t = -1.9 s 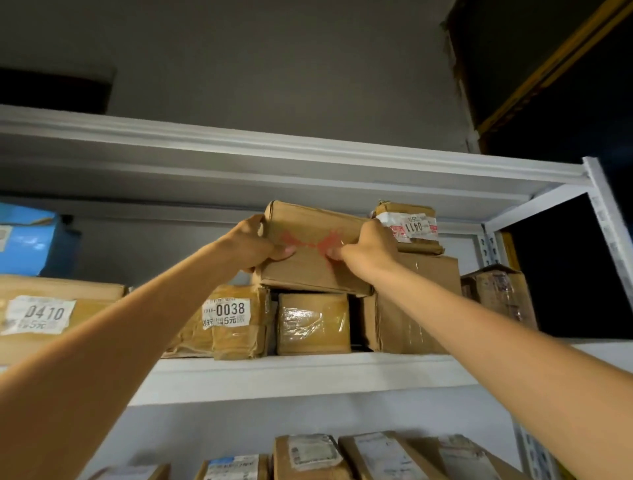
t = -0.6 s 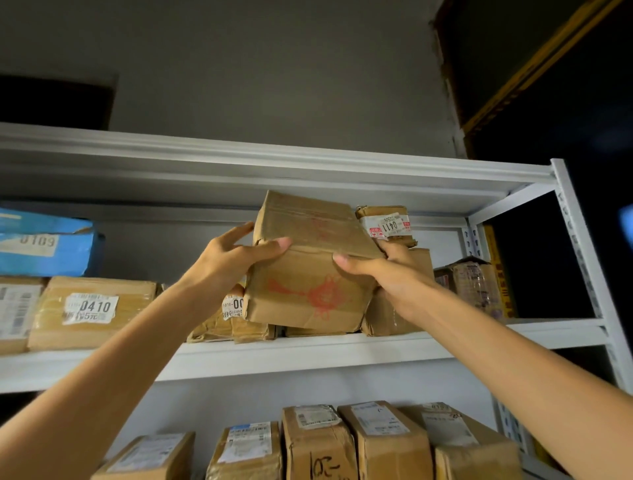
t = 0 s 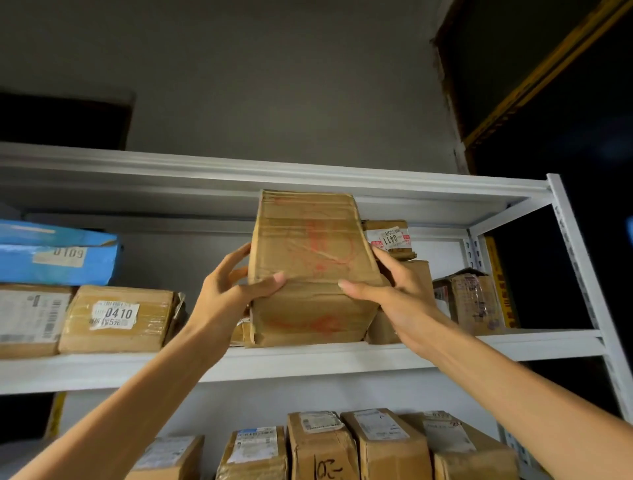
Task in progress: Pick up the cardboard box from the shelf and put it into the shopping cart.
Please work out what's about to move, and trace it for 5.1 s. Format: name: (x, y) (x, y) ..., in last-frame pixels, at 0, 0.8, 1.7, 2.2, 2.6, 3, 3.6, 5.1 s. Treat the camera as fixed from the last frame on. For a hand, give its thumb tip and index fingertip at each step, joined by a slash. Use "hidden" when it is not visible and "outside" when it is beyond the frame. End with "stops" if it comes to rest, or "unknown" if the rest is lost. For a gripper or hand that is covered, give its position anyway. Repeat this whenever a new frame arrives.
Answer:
cardboard box with red print and handwritten label: (312, 267) (290, 224) (290, 233) (412, 179) outside hidden hidden hidden
left hand: (291, 287)/(263, 242) (284, 264)/(274, 248) (248, 238)/(252, 234) (405, 263)/(376, 197) outside/(582, 179) unknown
right hand: (334, 295)/(355, 238) (322, 314)/(378, 195) (362, 250)/(359, 228) (459, 219)/(486, 171) outside unknown

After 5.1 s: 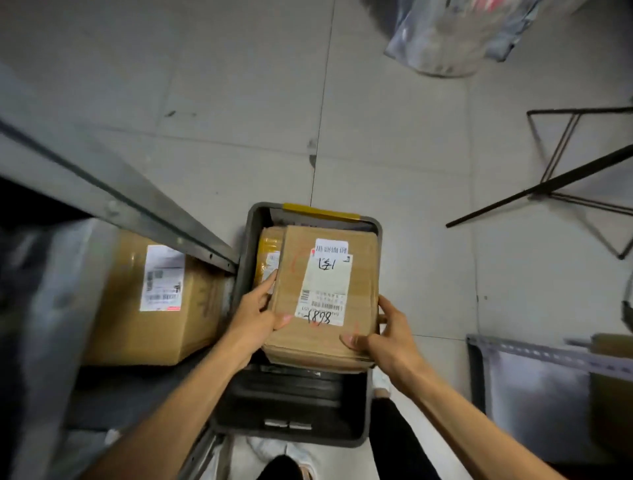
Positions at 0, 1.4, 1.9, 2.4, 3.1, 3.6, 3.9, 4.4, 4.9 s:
cardboard box with red print and handwritten label: (324, 297) (338, 270) (343, 283) (343, 283) hidden hidden hidden hidden hidden
left hand: (288, 319)/(279, 268) (336, 267)/(337, 243) unknown
right hand: (343, 341)/(361, 300) (362, 280)/(365, 253) unknown

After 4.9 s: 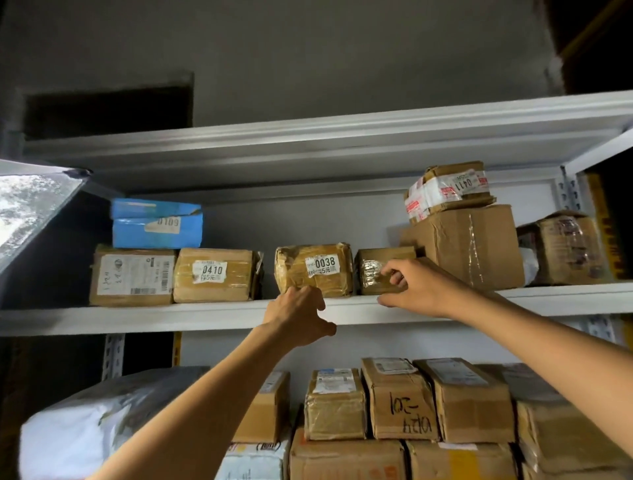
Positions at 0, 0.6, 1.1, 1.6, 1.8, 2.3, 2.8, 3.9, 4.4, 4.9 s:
crumpled taped box labelled 0038: (314, 270) (314, 270) (313, 271) (312, 271) (313, 266) (316, 267) (333, 225) (322, 179) (285, 196) (235, 215)
left hand: (335, 322)/(324, 301) (339, 287)/(334, 281) (312, 269)/(281, 254) (297, 251)/(277, 264) (299, 280)/(272, 273) (305, 288)/(290, 272) (317, 294)/(268, 228) (248, 141)/(288, 168) (256, 196)/(260, 192) (212, 218)/(203, 208)
right hand: (374, 298)/(377, 269) (363, 286)/(367, 266) (317, 240)/(339, 253) (315, 279)/(347, 264) (320, 302)/(340, 270) (315, 309)/(340, 268) (334, 288)/(349, 238) (352, 140)/(348, 155) (295, 220)/(318, 193) (249, 223)/(265, 202)

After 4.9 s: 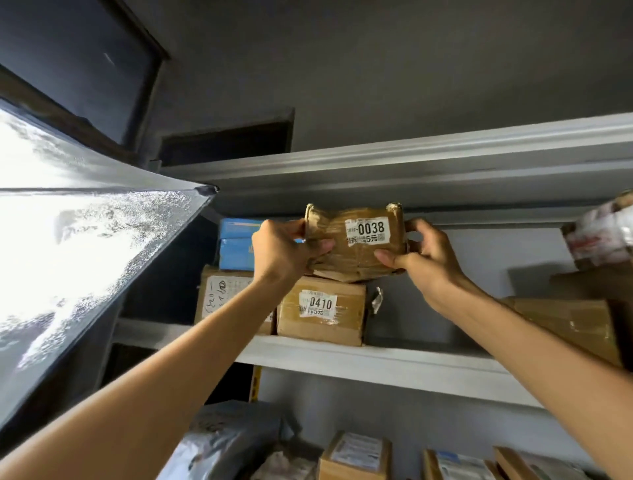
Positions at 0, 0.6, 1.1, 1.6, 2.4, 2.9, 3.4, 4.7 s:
crumpled taped box labelled 0038: (354, 241) (343, 252) (343, 253) (333, 253) stops
small box with glossy yellow tape: (564, 329) (564, 329) (564, 329) (564, 329) (548, 329) (549, 335) (573, 321) (525, 268)
left hand: (333, 242)/(323, 231) (330, 252)/(318, 240) (358, 262)/(342, 224) (544, 332)/(502, 302) (537, 287)/(511, 303) (552, 382)/(484, 299) (532, 379)/(513, 275) (535, 274)/(501, 267)
right hand: (372, 251)/(389, 228) (360, 262)/(379, 249) (406, 291)/(414, 248) outside (545, 298)/(581, 278) (564, 383)/(558, 307) (593, 375)/(619, 302) (545, 258)/(555, 264)

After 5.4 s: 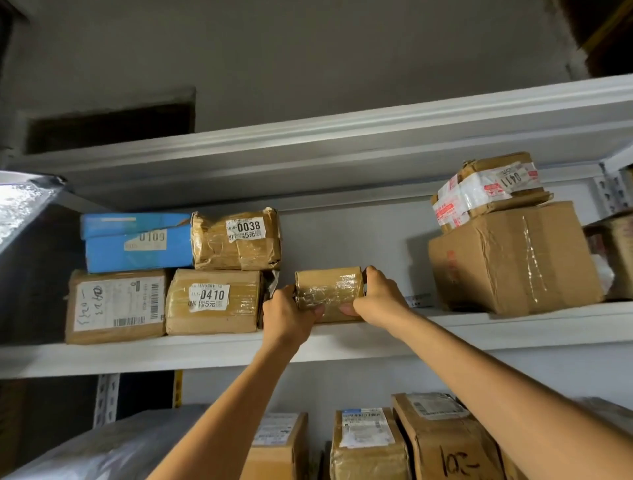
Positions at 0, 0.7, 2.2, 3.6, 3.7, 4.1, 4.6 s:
small box with red-and-white tape labelled 0411: (489, 190) (489, 190) (499, 183) (569, 165) (591, 164) outside hidden
left hand: (321, 306)/(308, 294) (381, 305)/(367, 275) (499, 202)/(465, 166) (572, 185)/(543, 154) (591, 186)/(562, 153) outside unknown
right hand: (339, 307)/(355, 285) (424, 306)/(419, 289) (511, 192)/(517, 159) (606, 169)/(587, 133) (628, 170)/(606, 132) outside unknown

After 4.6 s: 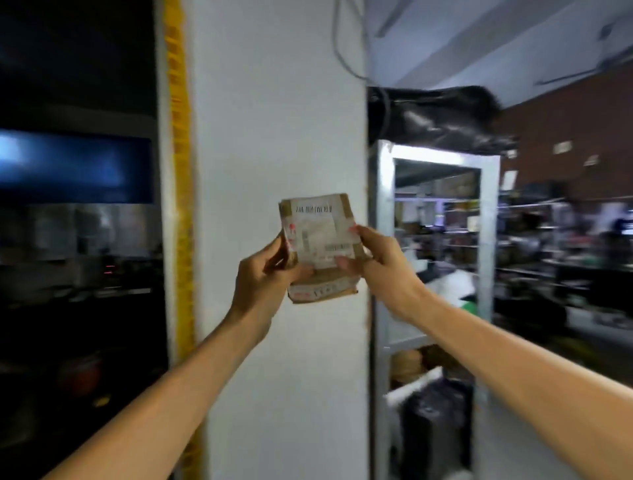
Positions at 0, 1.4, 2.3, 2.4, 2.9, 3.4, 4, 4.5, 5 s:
small box with red-and-white tape labelled 0411: (320, 246) outside outside outside outside outside outside hidden hidden
left hand: (313, 266)/(307, 227) outside outside outside outside outside (537, 408)/(539, 401) (488, 365)/(480, 356) (355, 370)/(343, 359)
right hand: (343, 264)/(335, 236) outside outside outside outside outside (561, 412)/(572, 407) (488, 350)/(491, 340) (368, 362)/(367, 347)

